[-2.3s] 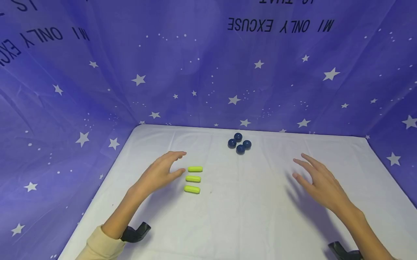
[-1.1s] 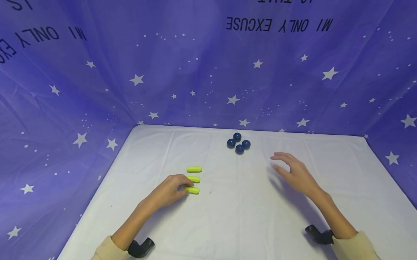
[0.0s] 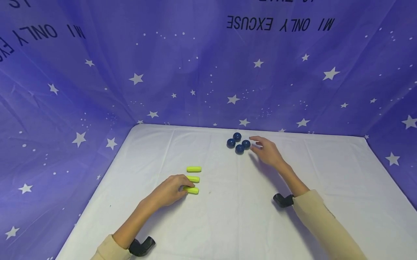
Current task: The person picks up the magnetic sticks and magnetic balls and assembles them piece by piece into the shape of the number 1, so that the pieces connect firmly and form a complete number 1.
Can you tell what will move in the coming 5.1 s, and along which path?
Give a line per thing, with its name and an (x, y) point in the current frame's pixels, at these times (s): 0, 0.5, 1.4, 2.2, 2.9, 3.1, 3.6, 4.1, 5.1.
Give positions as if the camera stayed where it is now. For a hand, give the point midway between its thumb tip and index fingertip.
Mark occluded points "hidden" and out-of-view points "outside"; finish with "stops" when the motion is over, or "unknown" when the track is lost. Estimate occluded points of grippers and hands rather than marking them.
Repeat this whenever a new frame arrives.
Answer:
dark blue magnetic ball: (246, 144) (246, 144) (246, 144) (252, 143) (256, 145) (256, 145) (257, 147) (257, 150) (255, 152)
neon yellow magnetic stick: (192, 190) (191, 190) (190, 190) (200, 182) (216, 181) (219, 181) (227, 178) (234, 177) (244, 172)
left hand: (189, 191) (189, 191) (189, 192) (200, 185) (216, 185) (218, 184) (227, 182) (233, 180) (244, 176)
right hand: (250, 142) (246, 142) (247, 143) (253, 142) (257, 143) (257, 144) (258, 146) (258, 148) (256, 151)

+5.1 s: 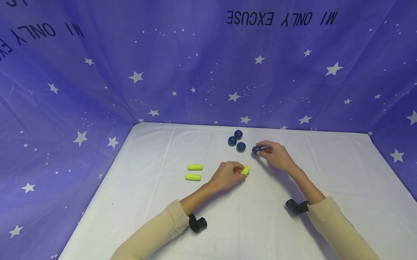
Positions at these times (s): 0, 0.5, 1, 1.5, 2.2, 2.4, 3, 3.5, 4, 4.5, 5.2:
dark blue magnetic ball: (256, 150) (254, 152) (253, 155) (253, 155) (255, 154) (255, 154) (263, 150) (274, 151) stops
neon yellow magnetic stick: (246, 170) (247, 169) (248, 167) (249, 165) (252, 165) (253, 164) (263, 161) (275, 162) stops
left hand: (245, 174) (247, 171) (249, 169) (250, 168) (252, 166) (253, 166) (247, 158) (241, 156) (241, 154) (239, 150) (241, 147)
right hand: (257, 149) (255, 151) (254, 153) (254, 154) (255, 153) (255, 153) (264, 149) (275, 149) stops

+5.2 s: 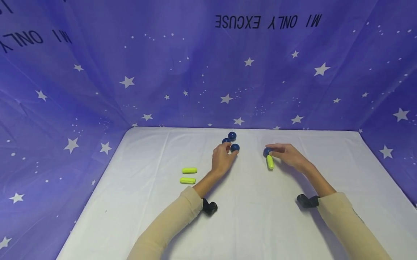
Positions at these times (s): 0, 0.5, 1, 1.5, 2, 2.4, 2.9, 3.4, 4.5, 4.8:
dark blue magnetic ball: (235, 148) (235, 148) (236, 149) (244, 154) (259, 164) (268, 172) (272, 174) stops
left hand: (234, 148) (235, 148) (236, 149) (244, 154) (259, 165) (268, 173) (272, 174) stops

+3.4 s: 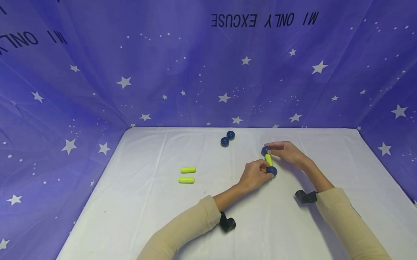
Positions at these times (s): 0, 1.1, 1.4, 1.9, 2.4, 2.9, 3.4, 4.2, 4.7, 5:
right hand: (267, 149) (266, 149) (266, 149) (270, 150) (274, 167) (274, 171) stops

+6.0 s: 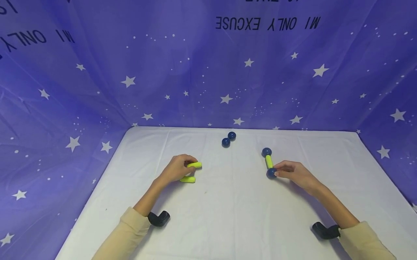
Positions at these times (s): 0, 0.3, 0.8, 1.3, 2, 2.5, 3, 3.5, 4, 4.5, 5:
neon yellow magnetic stick: (194, 165) (207, 163) (228, 167) (246, 173) (268, 185) (273, 188) (275, 187) stops
left hand: (195, 167) (207, 166) (228, 168) (245, 176) (267, 186) (274, 189) stops

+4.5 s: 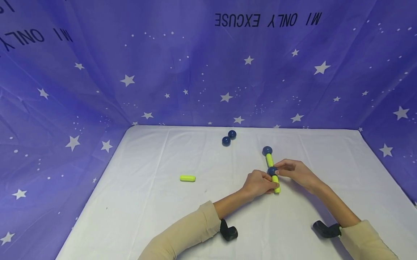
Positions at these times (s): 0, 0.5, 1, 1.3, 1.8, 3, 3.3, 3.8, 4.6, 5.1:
dark blue magnetic ball: (226, 141) (226, 141) (226, 141) (226, 141) (226, 141) (226, 141) (226, 141) (225, 140) (226, 142) (234, 147)
left hand: (276, 187) (277, 186) (277, 187) (278, 187) (278, 188) (255, 161) (239, 144) (228, 139) (227, 141) (235, 145)

